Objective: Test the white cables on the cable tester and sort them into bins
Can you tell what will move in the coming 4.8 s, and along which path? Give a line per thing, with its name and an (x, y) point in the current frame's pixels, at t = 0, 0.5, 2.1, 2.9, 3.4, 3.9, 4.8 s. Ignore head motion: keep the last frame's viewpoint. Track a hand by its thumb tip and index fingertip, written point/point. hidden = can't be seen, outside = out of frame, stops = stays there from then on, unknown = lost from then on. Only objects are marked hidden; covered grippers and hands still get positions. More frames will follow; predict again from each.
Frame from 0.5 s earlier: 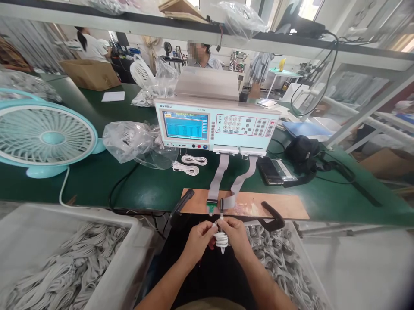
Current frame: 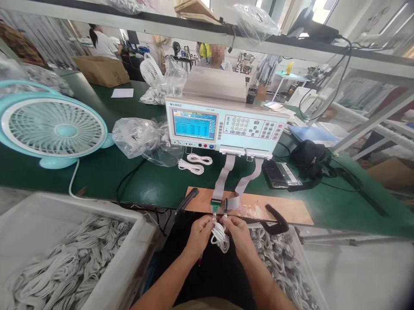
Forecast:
coiled white cable: (221, 237) (220, 236) hidden (216, 234) (219, 236) (259, 272) hidden
coiled white cable: hidden hidden hidden hidden (202, 250) (210, 264) (221, 269)
coiled white cable: hidden hidden hidden hidden (195, 259) (200, 281) (185, 294)
left hand: (215, 221)/(215, 231) (217, 218)/(220, 223) (73, 253)/(75, 248) unknown

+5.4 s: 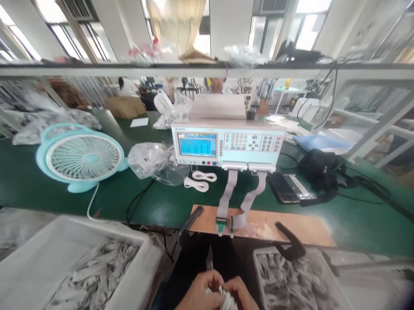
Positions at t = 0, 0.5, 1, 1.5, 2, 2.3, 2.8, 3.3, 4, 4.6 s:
coiled white cable: (227, 301) (224, 300) (224, 301) outside (234, 274) (230, 273) (233, 273) (230, 266) stops
coiled white cable: hidden hidden outside outside (215, 299) (211, 295) (198, 287) (203, 283) (209, 284) (211, 284)
left hand: (222, 298)/(221, 291) (229, 283)/(222, 286) (228, 281)/(224, 288) (225, 270)/(220, 280) (226, 245)/(222, 253) (224, 243)/(223, 249) (223, 244)/(221, 255) (221, 238)/(220, 251) stops
right hand: (226, 309)/(222, 295) (228, 286)/(226, 293) (230, 291)/(230, 294) (228, 298)/(222, 293) (232, 241)/(232, 249) (232, 242)/(229, 244) (231, 241)/(229, 244) stops

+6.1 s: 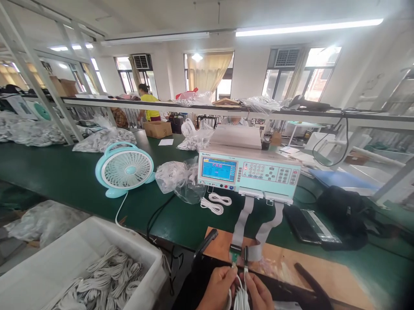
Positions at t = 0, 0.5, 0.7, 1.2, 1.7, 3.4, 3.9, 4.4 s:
coiled white cable: (241, 297) (239, 295) (237, 294) (235, 293) (234, 303) (231, 287) (234, 285) (233, 295)

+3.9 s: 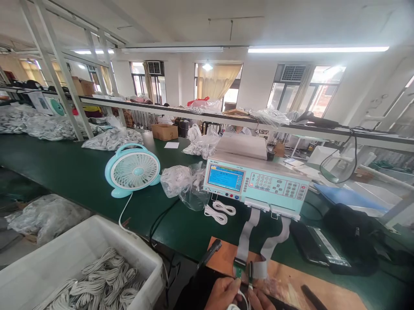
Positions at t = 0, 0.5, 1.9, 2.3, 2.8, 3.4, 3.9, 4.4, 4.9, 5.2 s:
coiled white cable: (238, 304) outside hidden hidden hidden hidden hidden hidden hidden hidden
left hand: (241, 276)/(237, 298) (242, 274)/(239, 297) outside outside (245, 300)/outside (246, 302)/(242, 309) (244, 303)/outside (242, 303)/outside (239, 288)/(238, 307) (240, 289)/(238, 308)

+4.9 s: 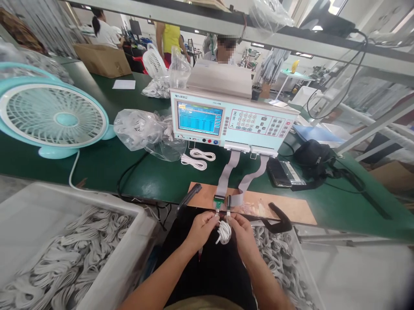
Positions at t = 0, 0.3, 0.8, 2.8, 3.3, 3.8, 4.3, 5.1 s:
coiled white cable: (224, 232) (224, 233) (224, 232) hidden (225, 231) (225, 231) (219, 243) hidden
coiled white cable: hidden hidden hidden hidden hidden hidden (214, 261) (226, 248)
coiled white cable: hidden hidden hidden hidden hidden hidden (208, 253) (217, 280)
left hand: (218, 216)/(217, 227) (218, 217)/(217, 228) (219, 214)/(219, 227) (13, 302)/outside unknown

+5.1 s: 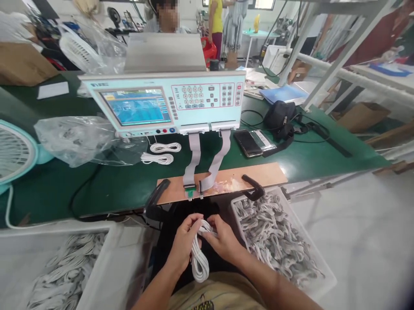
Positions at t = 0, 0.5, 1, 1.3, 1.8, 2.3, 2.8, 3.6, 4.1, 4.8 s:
coiled white cable: (206, 229) (196, 232) (201, 239) (202, 222) (202, 217) (201, 218) (199, 216) (199, 212) (200, 211) hidden
coiled white cable: (199, 261) (195, 258) (190, 255) (187, 253) (186, 246) (181, 241) (186, 240) hidden hidden (203, 248)
right hand: (207, 234)/(208, 225) (201, 237)/(203, 234) (204, 229)/(204, 228) (203, 207)/(203, 212) (201, 202)/(201, 207) (200, 200)/(201, 205) (200, 202)/(198, 201) (199, 203)/(199, 199) unknown

